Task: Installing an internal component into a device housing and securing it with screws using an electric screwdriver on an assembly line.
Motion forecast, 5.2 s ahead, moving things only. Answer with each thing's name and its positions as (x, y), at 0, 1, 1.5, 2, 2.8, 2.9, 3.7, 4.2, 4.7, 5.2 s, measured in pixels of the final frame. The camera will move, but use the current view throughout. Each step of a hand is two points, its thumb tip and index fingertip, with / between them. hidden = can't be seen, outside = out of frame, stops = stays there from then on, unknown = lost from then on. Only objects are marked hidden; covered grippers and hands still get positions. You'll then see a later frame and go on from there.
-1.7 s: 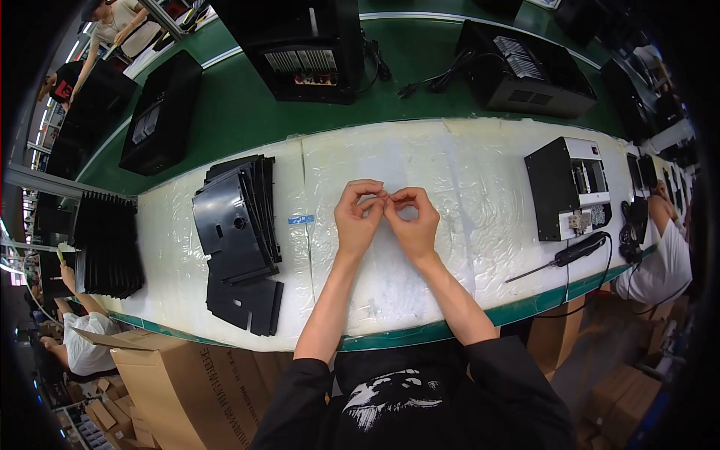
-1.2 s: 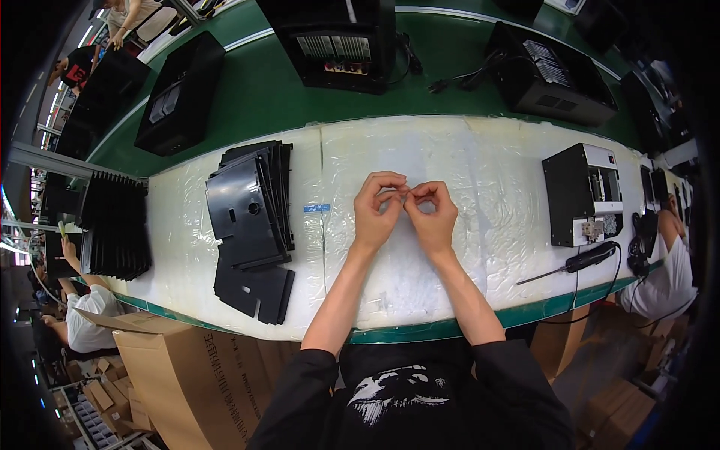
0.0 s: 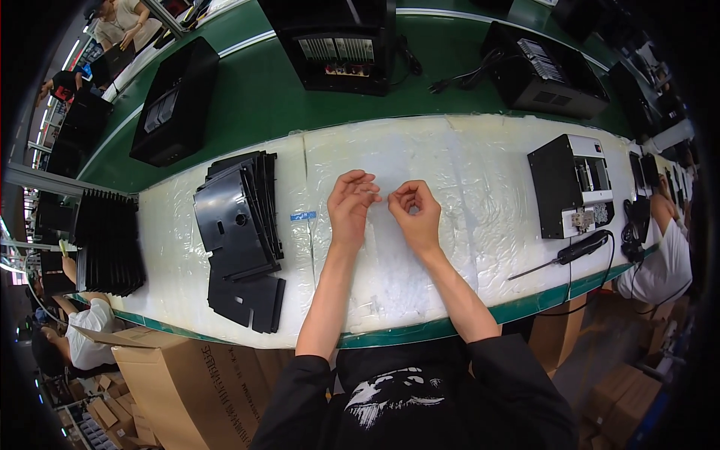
left hand: (363, 195)/(363, 173) (365, 196)/(373, 171) (362, 196)/(374, 165) (369, 203)/(383, 165) unknown
right hand: (392, 198)/(400, 194) (398, 190)/(393, 194) (401, 192)/(395, 177) (404, 189)/(397, 175) (406, 184)/(396, 176) (407, 184)/(396, 177) (414, 182)/(398, 179) (418, 181)/(399, 182) (413, 181)/(396, 189) (413, 181)/(397, 192)

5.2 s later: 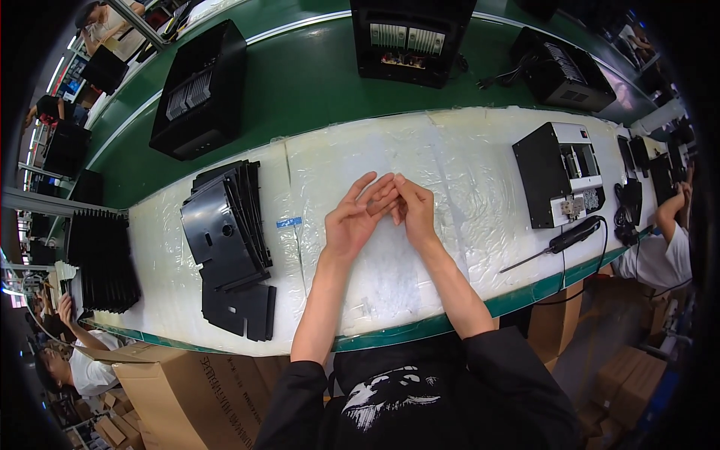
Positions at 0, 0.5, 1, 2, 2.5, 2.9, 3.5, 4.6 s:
left hand: (359, 206)/(373, 173) (353, 202)/(366, 171) (358, 204)/(373, 171) (366, 208)/(381, 175) (373, 209)/(388, 176) (371, 210)/(388, 178) (350, 202)/(362, 167) (333, 199)/(340, 165)
right hand: (397, 179)/(382, 191) (394, 182)/(383, 179) (391, 185)/(386, 169) (414, 170)/(395, 180) (417, 169)/(402, 181) (414, 171)/(397, 183) (391, 185)/(383, 177) (379, 190)/(374, 189)

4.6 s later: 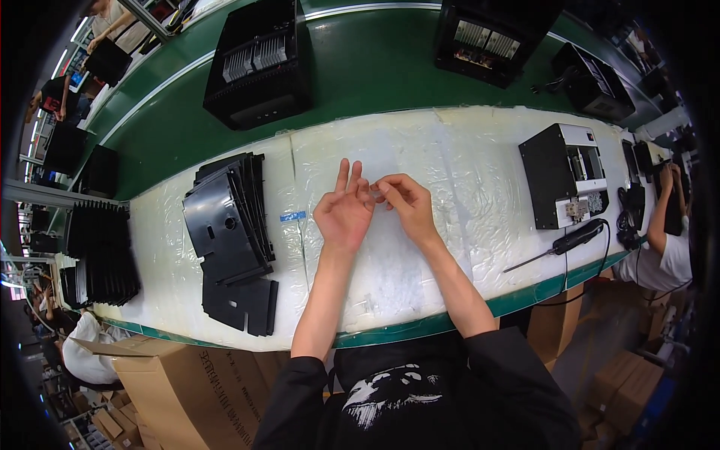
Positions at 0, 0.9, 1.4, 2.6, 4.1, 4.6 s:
left hand: (338, 195)/(345, 162) (352, 205)/(343, 163) (351, 207)/(346, 164) (361, 196)/(344, 164) (356, 197)/(358, 168) (355, 198)/(358, 167)
right hand: (384, 187)/(379, 186) (370, 207)/(371, 196) (368, 210)/(370, 199) (371, 200)/(371, 199) (375, 202)/(373, 198) (383, 194)/(374, 197)

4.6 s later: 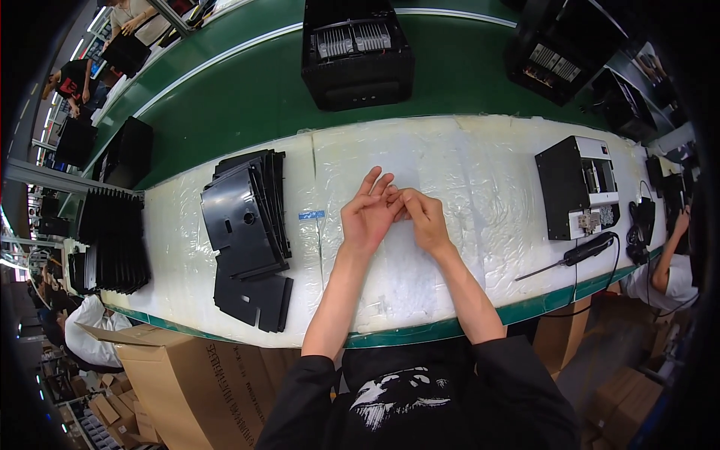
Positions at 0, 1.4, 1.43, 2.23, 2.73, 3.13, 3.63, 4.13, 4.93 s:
right hand: (401, 197)/(392, 200) (395, 205)/(392, 202) (395, 204)/(392, 201) (406, 194)/(393, 202) (398, 203)/(392, 204) (402, 197)/(393, 203) (392, 209)/(394, 198) (386, 212)/(392, 201) (377, 216)/(388, 211)

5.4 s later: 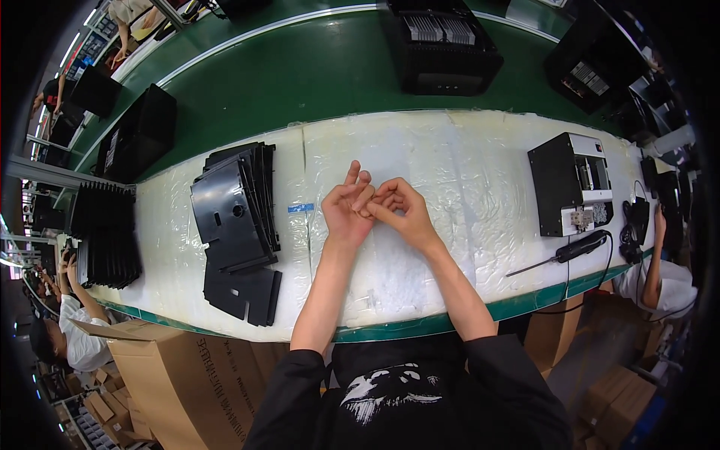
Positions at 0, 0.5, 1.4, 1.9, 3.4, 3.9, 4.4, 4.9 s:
left hand: (353, 188)/(357, 163) (358, 189)/(370, 162) (365, 194)/(382, 161) (359, 189)/(374, 159) (355, 196)/(372, 172) (357, 196)/(375, 176) (363, 192)/(380, 167) (378, 185)/(390, 163)
right hand: (368, 213)/(380, 199) (371, 216)/(384, 178) (377, 205)/(371, 201) (368, 208)/(369, 206) (363, 216)/(356, 199) (361, 213)/(357, 198) (369, 215)/(374, 200) (381, 206)/(390, 190)

